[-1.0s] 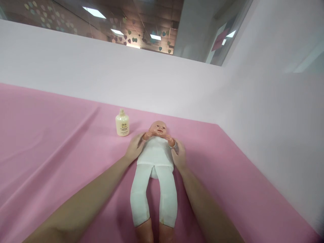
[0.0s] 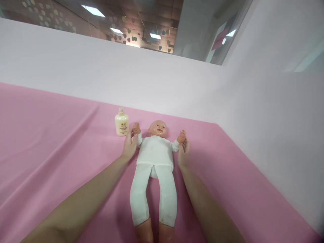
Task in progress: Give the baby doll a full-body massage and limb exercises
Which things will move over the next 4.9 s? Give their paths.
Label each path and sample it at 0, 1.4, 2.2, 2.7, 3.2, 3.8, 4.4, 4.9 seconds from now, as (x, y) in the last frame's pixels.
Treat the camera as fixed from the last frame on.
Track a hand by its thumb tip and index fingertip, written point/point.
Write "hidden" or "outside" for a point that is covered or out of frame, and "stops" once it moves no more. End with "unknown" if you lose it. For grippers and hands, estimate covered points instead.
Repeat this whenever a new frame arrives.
left hand: (137, 133)/(135, 126) (125, 133)/(121, 128) (147, 143)/(153, 137) (129, 132)/(124, 127) (124, 133)/(119, 130) (145, 141)/(149, 134) (145, 139)/(145, 131) (140, 136)/(141, 128)
right hand: (180, 143)/(183, 135) (188, 145)/(194, 138) (171, 150)/(166, 139) (183, 144)/(189, 137) (187, 146)/(193, 139) (171, 149)/(169, 138) (171, 148)/(175, 138) (174, 142)/(177, 132)

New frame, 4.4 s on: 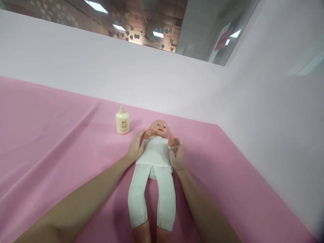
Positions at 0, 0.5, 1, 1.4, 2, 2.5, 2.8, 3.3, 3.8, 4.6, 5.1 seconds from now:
left hand: (145, 138)/(145, 130) (141, 135)/(141, 126) (141, 135)/(144, 132) (142, 135)/(139, 127) (146, 139)/(142, 125) (142, 136)/(141, 126) (143, 136)/(144, 131) (146, 139)/(143, 133) (148, 143)/(146, 132) (143, 136)/(142, 129) (148, 142)/(145, 135)
right hand: (171, 148)/(175, 138) (175, 142)/(177, 132) (174, 141)/(175, 134) (174, 143)/(182, 134) (171, 144)/(177, 133) unknown

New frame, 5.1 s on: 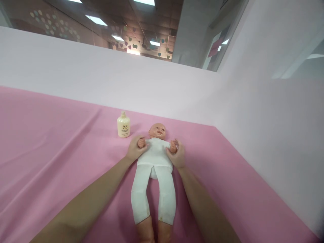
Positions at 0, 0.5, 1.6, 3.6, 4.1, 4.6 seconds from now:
left hand: (148, 144)/(145, 138) (146, 141)/(141, 129) (145, 142)/(141, 130) (117, 134)/(121, 133) (128, 132)/(124, 131) (148, 153)/(153, 147)
right hand: (167, 148)/(173, 139) (172, 144)/(177, 134) (171, 145)/(181, 134) unknown

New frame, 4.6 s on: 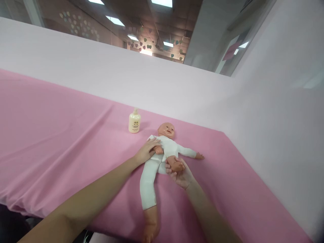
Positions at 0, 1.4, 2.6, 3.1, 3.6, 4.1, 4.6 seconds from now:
left hand: (156, 150)/(161, 145) (155, 145)/(155, 138) (130, 132)/(132, 132) (154, 145)/(155, 138) (157, 152)/(162, 149) (132, 132)/(133, 130) (153, 143)/(154, 138)

